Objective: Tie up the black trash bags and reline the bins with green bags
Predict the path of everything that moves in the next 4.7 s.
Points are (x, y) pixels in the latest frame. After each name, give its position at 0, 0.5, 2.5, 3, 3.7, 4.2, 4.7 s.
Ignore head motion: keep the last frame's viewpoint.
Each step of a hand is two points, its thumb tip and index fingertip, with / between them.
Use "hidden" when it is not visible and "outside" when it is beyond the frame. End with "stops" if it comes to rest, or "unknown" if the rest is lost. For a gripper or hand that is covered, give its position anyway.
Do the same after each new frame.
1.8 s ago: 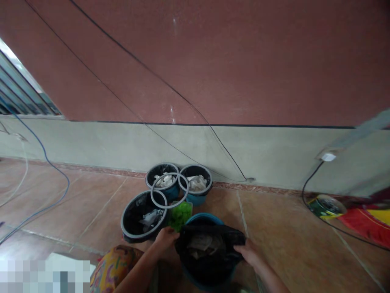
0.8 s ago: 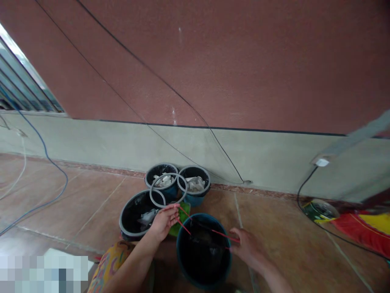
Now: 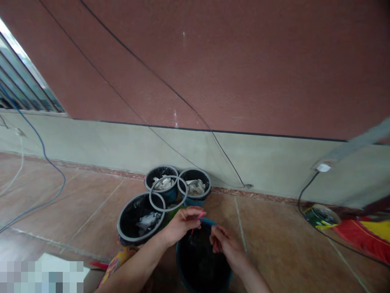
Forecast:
left hand: (204, 225)/(207, 217) (213, 221)/(216, 220) (207, 236)/(212, 241) (211, 233)/(209, 236) (201, 227)/(198, 232) (212, 237)/(210, 235) (211, 228)/(211, 232)

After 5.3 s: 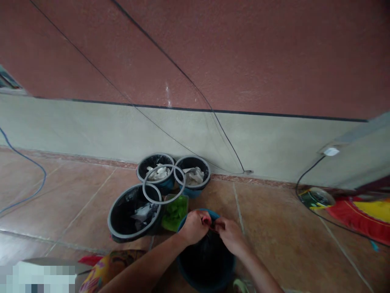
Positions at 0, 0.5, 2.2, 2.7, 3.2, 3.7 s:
black trash bag with red drawstring: (207, 256) (207, 259) (204, 260) (209, 242) (213, 207) (215, 190)
left hand: (205, 225)/(210, 227) (206, 223)/(210, 223) (204, 237)/(211, 238) (213, 220)/(213, 207) (202, 207)/(202, 195) (199, 212)/(204, 202)
right hand: (217, 226)/(213, 227) (212, 223)/(206, 224) (206, 242)/(202, 237) (218, 220)/(215, 218) unknown

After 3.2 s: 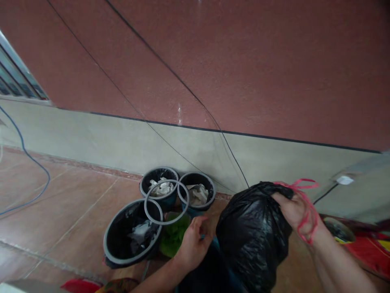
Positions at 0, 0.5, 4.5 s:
black trash bag with red drawstring: (219, 235) (220, 212) (224, 215)
green trash bag: (175, 233) (175, 233) (187, 232)
left hand: (209, 235)/(209, 220) (204, 240)/(210, 228) (180, 246)/(184, 238)

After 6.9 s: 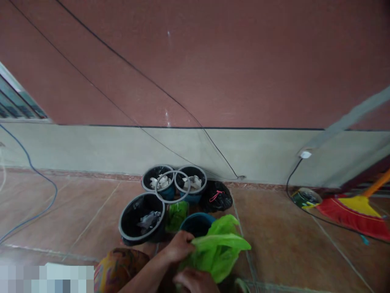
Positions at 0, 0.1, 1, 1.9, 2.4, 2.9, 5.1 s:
green trash bag: (216, 248) (206, 248) (194, 255) (186, 253) (196, 245) (208, 243) (205, 248)
left hand: (193, 247)/(193, 249) (175, 233)/(179, 234) (166, 242)/(170, 241) (158, 257)/(165, 257) (184, 221)/(184, 225) (181, 221)/(183, 217) (183, 271)/(184, 266)
right hand: outside/(173, 285) outside/(192, 284) (199, 265)/(196, 269) unknown

